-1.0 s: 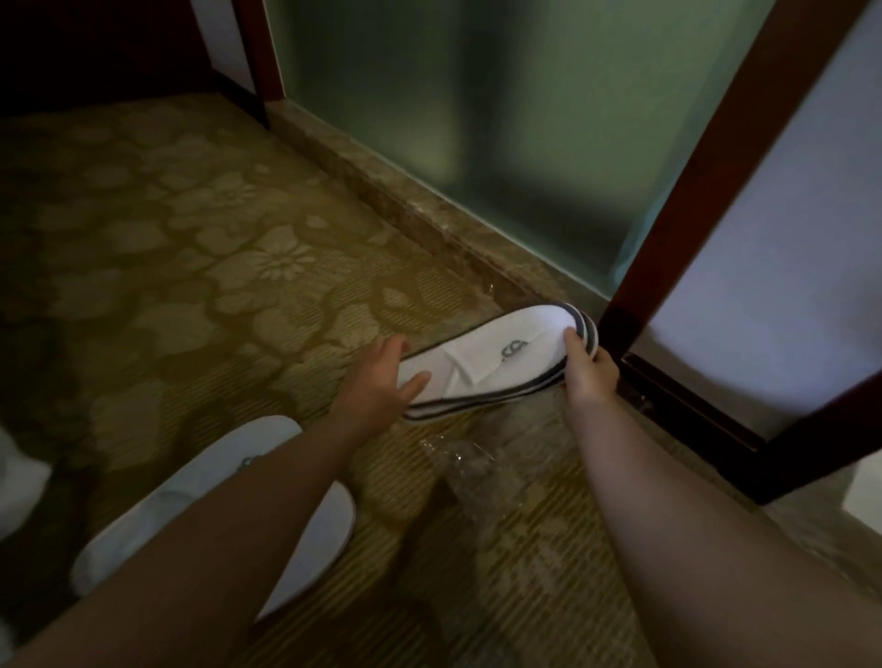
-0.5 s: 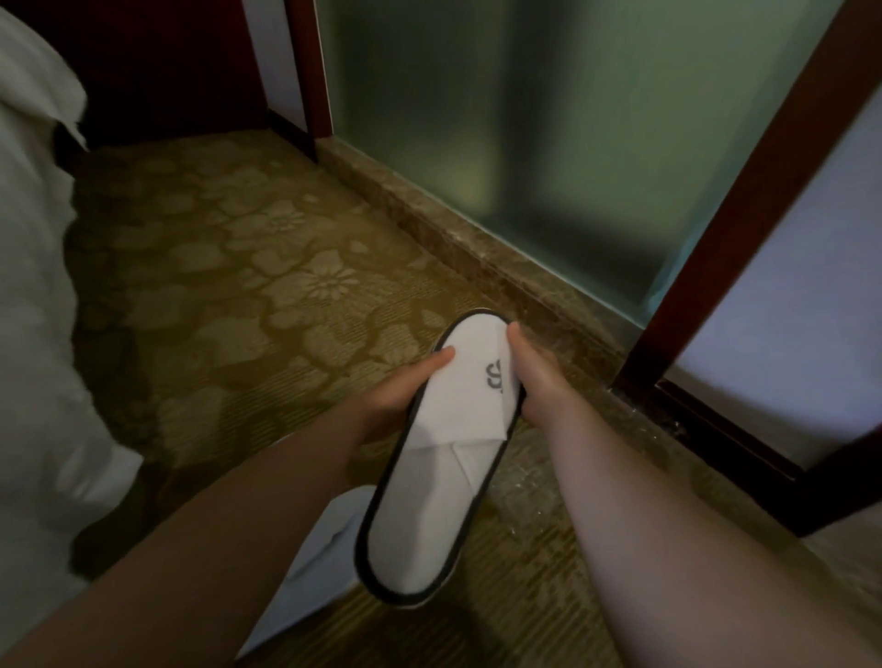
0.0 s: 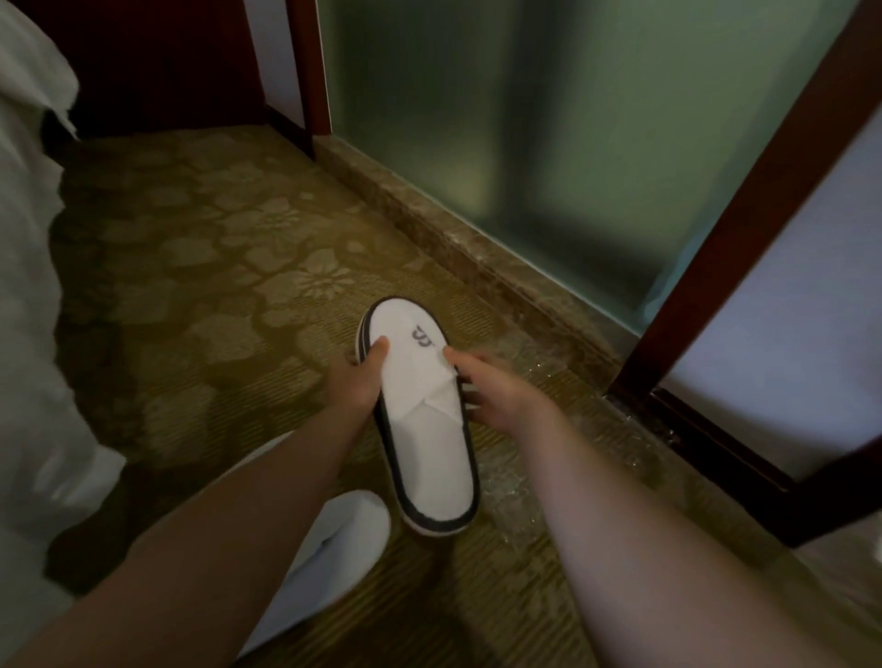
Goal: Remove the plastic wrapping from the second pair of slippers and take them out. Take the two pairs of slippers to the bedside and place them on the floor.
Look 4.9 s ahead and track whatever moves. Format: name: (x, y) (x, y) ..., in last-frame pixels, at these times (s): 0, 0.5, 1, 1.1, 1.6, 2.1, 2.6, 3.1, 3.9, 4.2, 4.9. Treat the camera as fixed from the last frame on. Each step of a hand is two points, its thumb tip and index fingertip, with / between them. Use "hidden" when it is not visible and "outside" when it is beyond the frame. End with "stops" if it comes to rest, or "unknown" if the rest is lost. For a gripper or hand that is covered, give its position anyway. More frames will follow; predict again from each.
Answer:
white slipper with dark trim: (423, 413) (459, 412) (447, 466) (440, 467) (390, 222) hidden hidden hidden hidden hidden hidden
white slipper with dark trim: hidden (425, 402) (378, 467) (355, 469) outside hidden hidden hidden hidden hidden hidden
left hand: (385, 336)/(371, 358) (424, 350)/(420, 379) (365, 408)/(361, 431) (338, 401)/(339, 432) outside unknown
right hand: (439, 353)/(446, 363) (472, 371)/(480, 381) (468, 414)/(474, 427) (453, 397)/(465, 417) outside/(477, 160) unknown

